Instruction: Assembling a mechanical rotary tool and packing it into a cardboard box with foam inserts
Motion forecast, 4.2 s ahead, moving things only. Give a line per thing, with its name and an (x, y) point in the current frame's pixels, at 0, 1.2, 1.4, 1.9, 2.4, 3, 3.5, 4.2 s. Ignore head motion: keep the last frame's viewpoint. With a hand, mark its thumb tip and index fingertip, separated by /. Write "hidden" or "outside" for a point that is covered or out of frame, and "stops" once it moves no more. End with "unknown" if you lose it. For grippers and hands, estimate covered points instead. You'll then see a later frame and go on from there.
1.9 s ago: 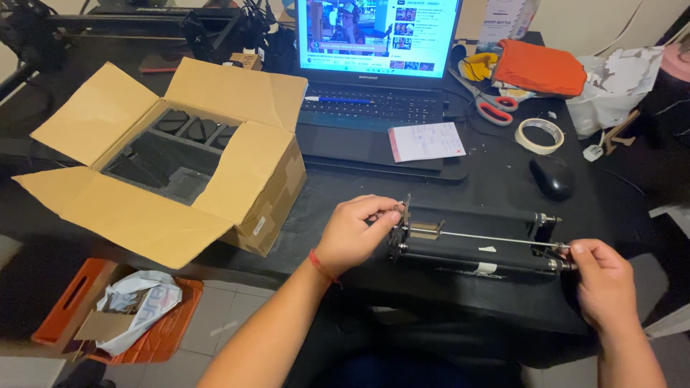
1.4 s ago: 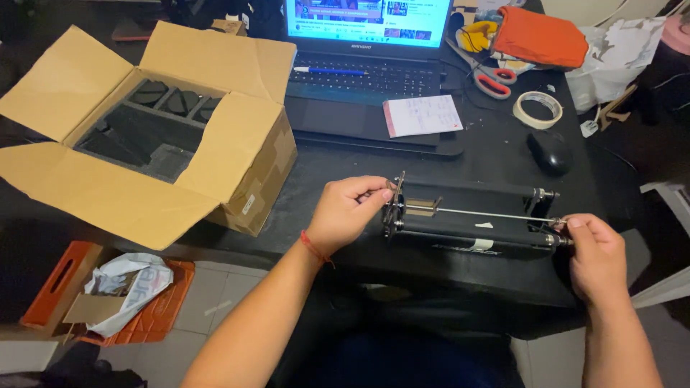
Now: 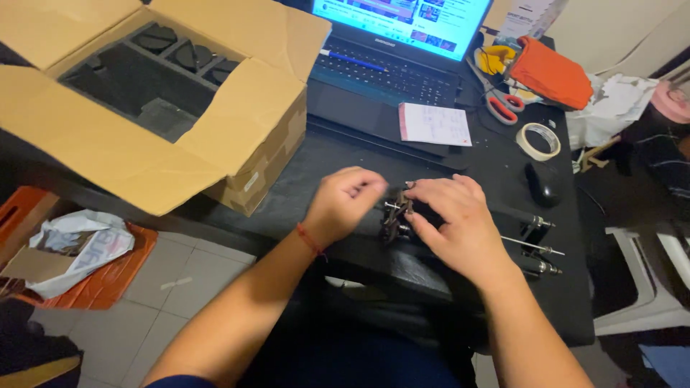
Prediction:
left hand: (381, 188)/(385, 187) (386, 201)/(390, 203) (386, 203)/(391, 202) (390, 197)/(388, 203) (390, 198)/(390, 198) (389, 207)/(388, 194) (392, 203)/(393, 197) (388, 206)/(393, 198)

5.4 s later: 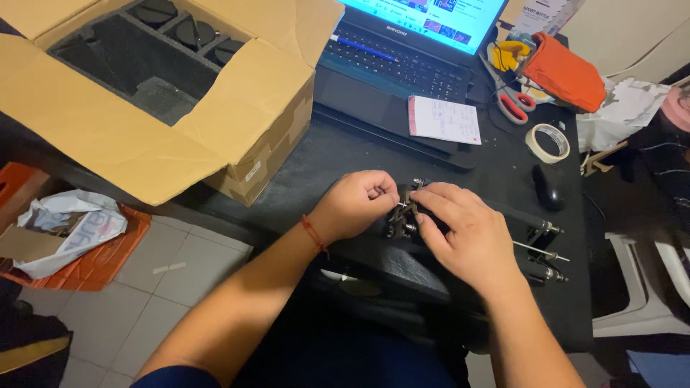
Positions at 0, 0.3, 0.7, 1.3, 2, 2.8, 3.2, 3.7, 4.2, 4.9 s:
left hand: (392, 201)/(395, 200) (388, 202)/(399, 193) (390, 192)/(396, 197) (390, 196)/(397, 183) (401, 194)/(395, 205) (396, 204)/(396, 199) (395, 204)/(392, 204) (386, 203)/(388, 199) (398, 212)/(401, 207) (383, 213)/(406, 203)
right hand: (419, 215)/(413, 197) (419, 214)/(411, 197) (420, 214)/(412, 198) (418, 215)/(412, 199) (420, 214)/(414, 199) (428, 207)/(424, 188) (620, 235)/(615, 227) (556, 259)/(557, 253) stops

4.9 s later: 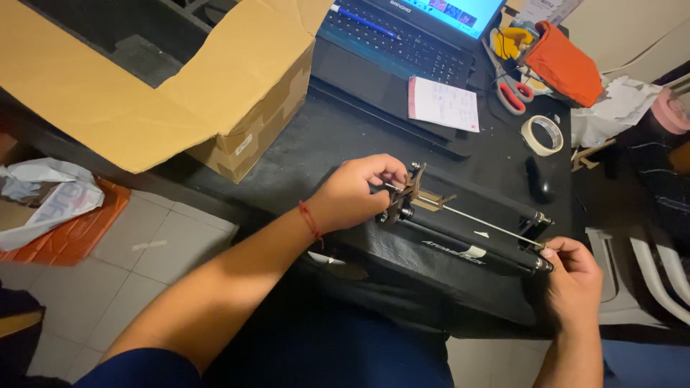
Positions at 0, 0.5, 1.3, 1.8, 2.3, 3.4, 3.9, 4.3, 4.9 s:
left hand: (380, 194)/(403, 185) (397, 185)/(409, 185) (394, 190)/(400, 191) (406, 181)/(402, 187) (409, 183)/(398, 173) (390, 188)/(401, 190) (392, 190)/(402, 184) stops
right hand: (545, 249)/(547, 248) (545, 249)/(547, 248) (544, 249)/(545, 248) (544, 249)/(546, 248) (543, 250)/(545, 249) (543, 250)/(545, 249) (544, 251)/(547, 248) (551, 229)/(555, 212) (412, 203)/(413, 167)

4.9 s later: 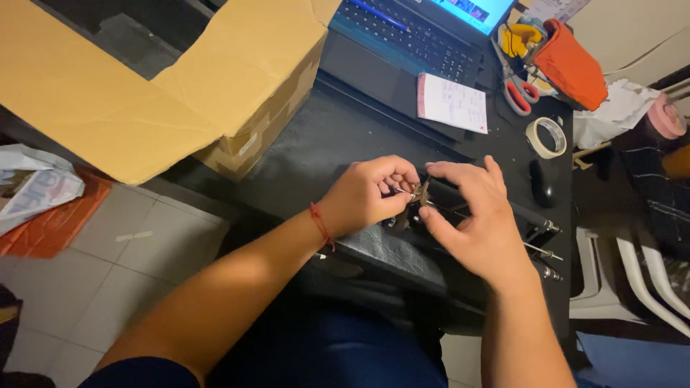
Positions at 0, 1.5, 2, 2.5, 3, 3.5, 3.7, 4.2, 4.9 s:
right hand: (426, 212)/(428, 175) (428, 213)/(444, 174) (482, 219)/(495, 194) (551, 261)/(554, 253) (544, 256)/(544, 258) (547, 254)/(545, 263) (549, 255)/(552, 264) (538, 255)/(544, 252) (549, 252)/(546, 253)

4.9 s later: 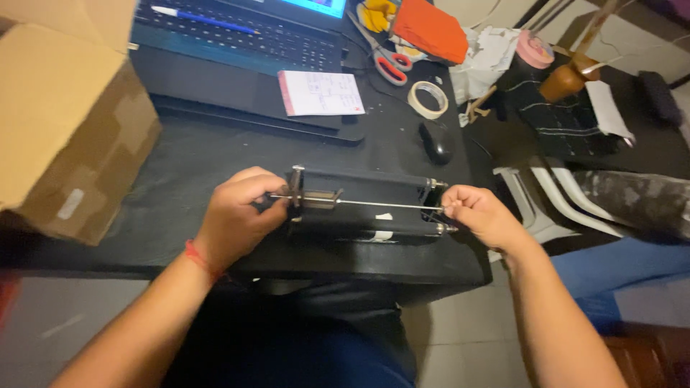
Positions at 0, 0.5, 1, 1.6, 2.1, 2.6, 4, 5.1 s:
left hand: (291, 198)/(289, 196) (281, 197)/(286, 199) (286, 199)/(274, 208) (279, 201)/(267, 208) (287, 210)/(299, 172) (300, 210)/(308, 176) (282, 202)/(278, 198) (286, 200)/(277, 199)
right hand: (447, 209)/(445, 211) (447, 210)/(448, 210) (448, 214)/(443, 216) (450, 212)/(456, 226) (449, 211)/(451, 224) (450, 213)/(444, 217) (304, 212)/(296, 191) (308, 216)/(294, 198)

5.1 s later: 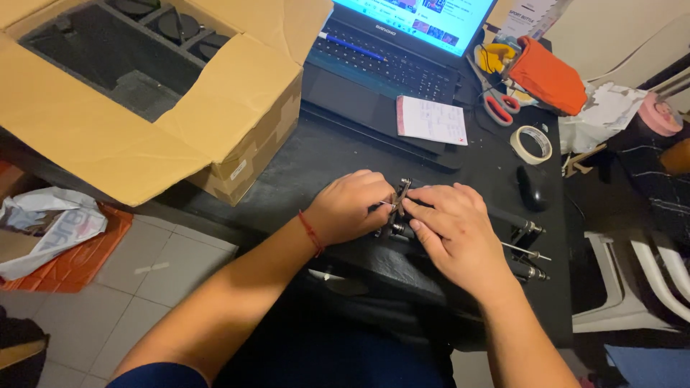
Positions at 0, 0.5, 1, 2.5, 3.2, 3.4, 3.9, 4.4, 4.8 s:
right hand: (413, 223)/(403, 205) (416, 221)/(406, 202) (425, 223)/(402, 210) (421, 221)/(403, 210) (431, 223)/(404, 210) stops

